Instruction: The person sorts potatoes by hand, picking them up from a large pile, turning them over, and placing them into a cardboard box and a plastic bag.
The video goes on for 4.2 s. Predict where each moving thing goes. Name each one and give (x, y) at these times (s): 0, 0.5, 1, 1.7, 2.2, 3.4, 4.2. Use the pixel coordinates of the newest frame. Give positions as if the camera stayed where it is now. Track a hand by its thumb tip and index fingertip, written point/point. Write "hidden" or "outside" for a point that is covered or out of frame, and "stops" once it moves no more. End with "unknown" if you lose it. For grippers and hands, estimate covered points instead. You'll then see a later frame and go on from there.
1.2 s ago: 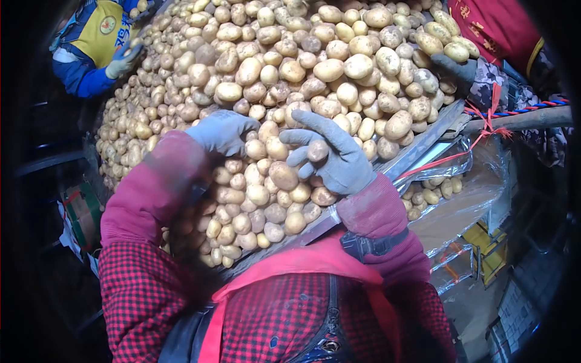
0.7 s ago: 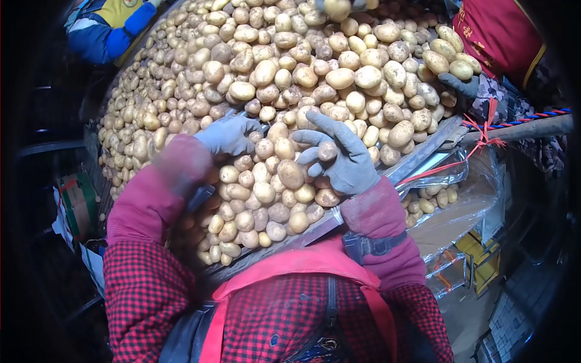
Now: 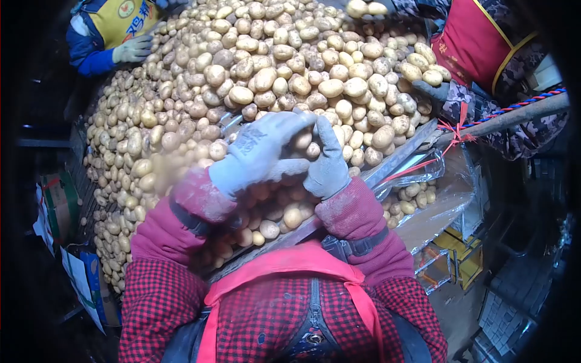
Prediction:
handful of small potatoes: (308, 145) (300, 147) (332, 183) (339, 181) (334, 185) (353, 168) (370, 158)
left hand: (304, 162)/(313, 118) (244, 155)/(241, 123) (282, 134)/(291, 115) (322, 105)/(333, 103) (324, 107)/(326, 108) (282, 182)/(301, 161) (295, 104)/(312, 84)
right hand: (295, 160)/(308, 116) (308, 137)/(294, 116) (326, 191)/(325, 153) (356, 166)/(331, 150) (345, 181)/(332, 154) (378, 146)/(353, 132) (395, 142)/(372, 125)

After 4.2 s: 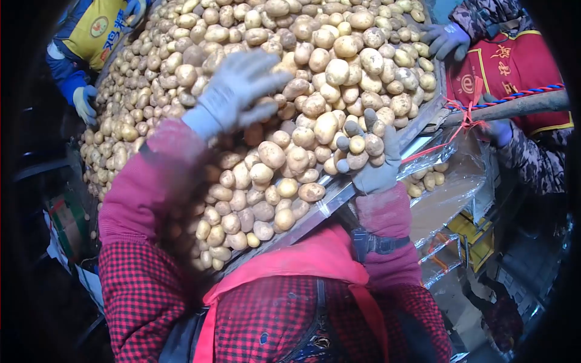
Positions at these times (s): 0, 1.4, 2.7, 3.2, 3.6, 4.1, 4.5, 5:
handful of small potatoes: (365, 150) (328, 157) (340, 168) (339, 169) (334, 167) (336, 173) (385, 183) (457, 244)
left hand: (270, 96)/(286, 70) (317, 160)/(327, 117) (280, 92)/(292, 67) (283, 93)/(291, 80) (311, 121)/(317, 99) (331, 185)/(347, 156) (341, 190)/(359, 165) (349, 220)/(376, 203)
right hand: (394, 129)/(365, 110) (319, 163)/(326, 124) (367, 145)/(334, 128) (365, 146)/(332, 129) (353, 144)/(328, 129) (338, 154)/(326, 136) (417, 169)/(391, 149) (474, 247)/(471, 232)

